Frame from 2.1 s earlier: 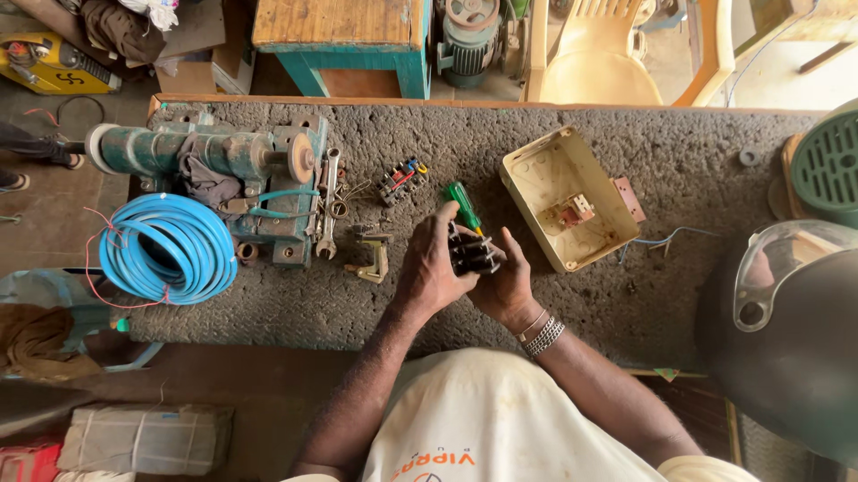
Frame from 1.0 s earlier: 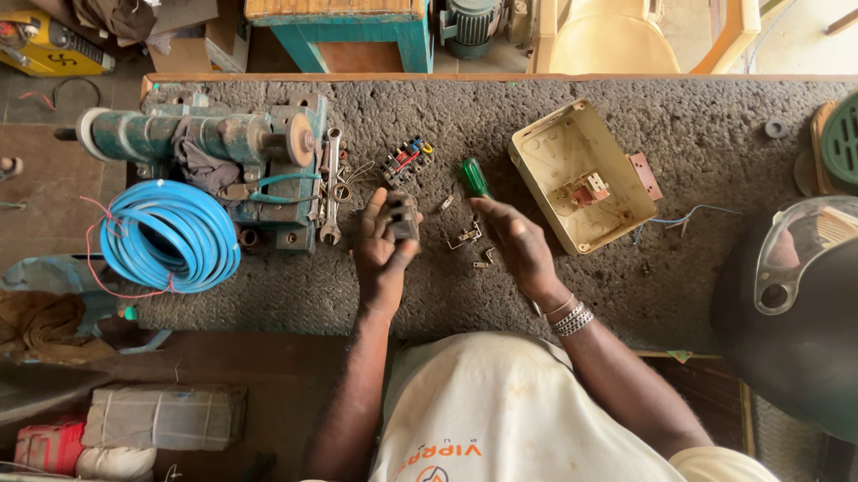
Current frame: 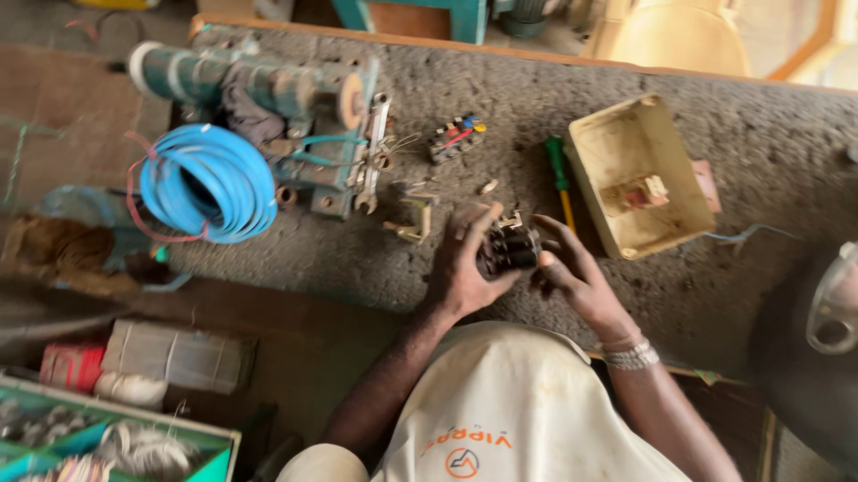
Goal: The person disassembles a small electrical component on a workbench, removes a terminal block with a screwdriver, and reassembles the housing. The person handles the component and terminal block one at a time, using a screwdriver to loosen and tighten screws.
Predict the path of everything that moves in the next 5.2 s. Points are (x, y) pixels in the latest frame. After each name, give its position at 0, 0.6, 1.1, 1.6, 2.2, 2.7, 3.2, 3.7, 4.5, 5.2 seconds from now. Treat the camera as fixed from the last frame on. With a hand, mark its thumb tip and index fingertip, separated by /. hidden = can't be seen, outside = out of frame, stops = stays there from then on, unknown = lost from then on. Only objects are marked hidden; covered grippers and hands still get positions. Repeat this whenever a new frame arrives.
black plastic contactor housing: (509, 249) (341, 232) (330, 220) stops
grey terminal block with four contacts: (410, 198) (410, 198) (410, 198) (439, 217) (507, 236) (519, 235) (518, 237) (513, 235) (497, 233) (455, 210)
brass-coloured metal bracket: (409, 230) (409, 230) (409, 230) hidden hidden hidden hidden (513, 272) (505, 250) (495, 220)
left hand: (514, 267)/(492, 206) (339, 254)/(331, 197) (426, 226)/(382, 181) (446, 240)/(429, 205) (493, 259)/(490, 212) (498, 267)/(495, 199) (504, 262)/(503, 212) (502, 257)/(486, 199) (500, 260)/(486, 197) (448, 228)/(444, 173)
right hand: (540, 255)/(534, 218) (515, 265)/(505, 239) (518, 272)/(504, 243) (519, 265)/(511, 240) (519, 266)/(523, 207) (531, 245)/(526, 221) (530, 246)/(524, 222) (536, 239)/(516, 224) (523, 269)/(519, 209) (594, 281)/(596, 248)

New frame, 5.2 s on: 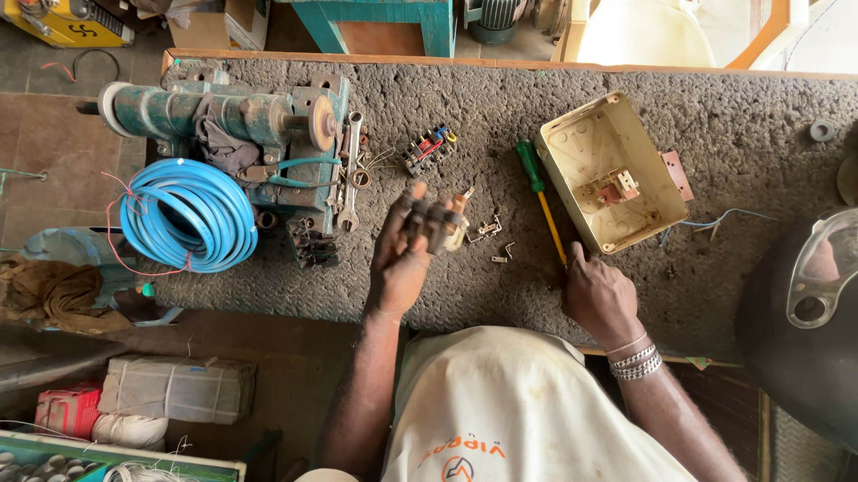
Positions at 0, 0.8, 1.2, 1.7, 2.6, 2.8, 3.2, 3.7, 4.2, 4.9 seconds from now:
green and yellow screwdriver: (544, 204) (533, 202) (571, 223) (555, 243) (502, 236) stops
grey terminal block with four contacts: (432, 222) (416, 218) (435, 230) (409, 220) (436, 228) (441, 235) (439, 228) (454, 230) (429, 230) (444, 223)
brass-coloured metal bracket: (456, 234) (420, 281) (437, 285) (460, 290) (460, 290) (460, 290) (460, 290) (460, 290) (483, 266) (493, 273)
left hand: (428, 240)/(419, 186) (413, 237)/(429, 219) (449, 251)/(424, 215) (425, 227)/(406, 211) (461, 249)/(430, 226) (467, 256)/(437, 230) (464, 248)/(435, 222) (475, 252)/(446, 224) (463, 251)/(431, 227) (468, 259)/(443, 208)
right hand: (580, 278)/(579, 246) (538, 253)/(543, 226) (543, 263)/(546, 237) (542, 243)/(539, 223) (486, 256)/(478, 242) (486, 265)/(478, 249) (488, 268)/(484, 255) (489, 263)/(489, 254) (502, 238)/(506, 231) (499, 237)/(492, 221)

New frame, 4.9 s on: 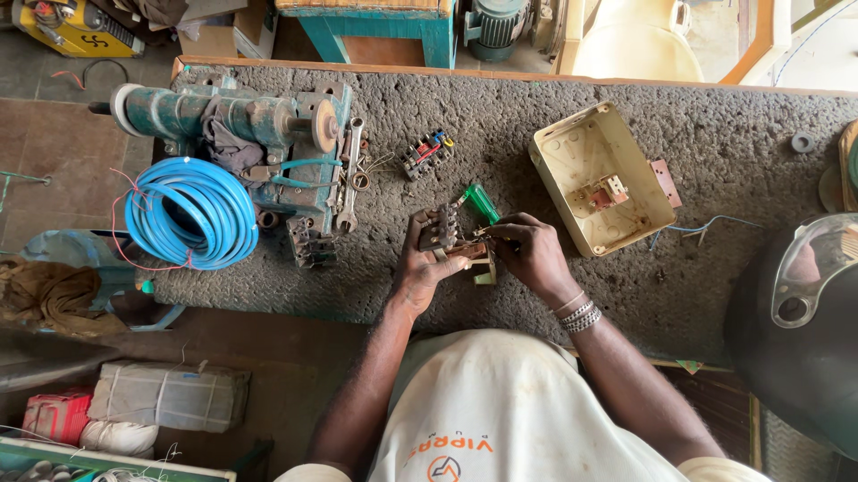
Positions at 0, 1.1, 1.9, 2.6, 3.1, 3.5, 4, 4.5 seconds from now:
grey terminal block with four contacts: (441, 229) (436, 251) (408, 241) (405, 222) (413, 216) (415, 207) (457, 210) (466, 207)
brass-coloured metal bracket: (485, 266) (478, 240) (474, 240) (483, 235) (477, 244) (472, 259) stops
left hand: (465, 263)/(441, 214) (469, 257)/(459, 226) (442, 235)/(434, 217) (420, 227)/(419, 224) (421, 230)/(414, 220) (414, 223)/(420, 227) (450, 219)/(446, 215) (458, 217)/(453, 212)
right hand: (495, 243)/(488, 227) (488, 257)/(487, 244) (493, 240)/(495, 236) (512, 233)/(510, 205) (475, 253)/(479, 219) (482, 242)/(495, 205) (476, 246)/(473, 238) (468, 247)/(477, 228)

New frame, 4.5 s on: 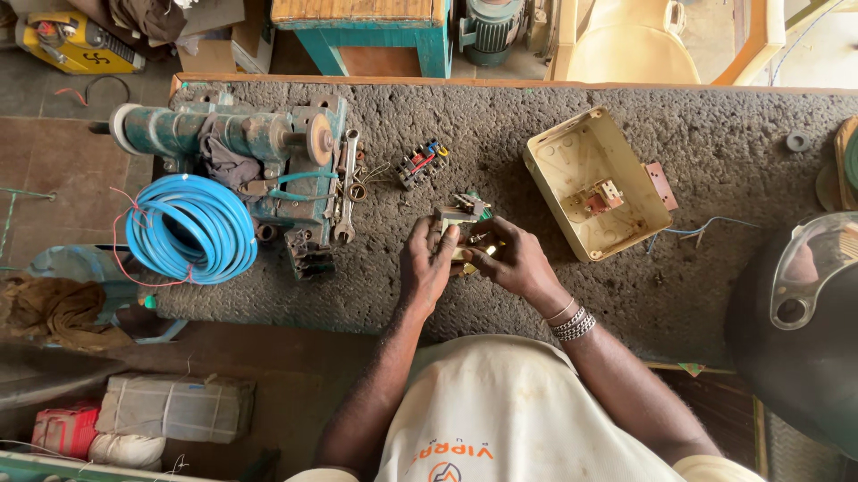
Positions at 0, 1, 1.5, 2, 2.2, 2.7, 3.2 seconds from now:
grey terminal block with four contacts: (463, 214) (482, 215) (483, 229) (458, 251) (460, 259) (484, 278) (481, 278)
left hand: (455, 224)/(451, 220) (470, 234)/(463, 225) (467, 250)/(449, 229) (459, 268)/(449, 223) (467, 271)/(456, 239) (475, 301)/(485, 239) (476, 263)/(480, 257)
right hand: (466, 254)/(474, 234) (481, 237)/(468, 230) (479, 249)/(471, 236) (490, 233)/(489, 224) (496, 231)/(496, 223) (504, 252)/(499, 250) (498, 265)/(498, 261)

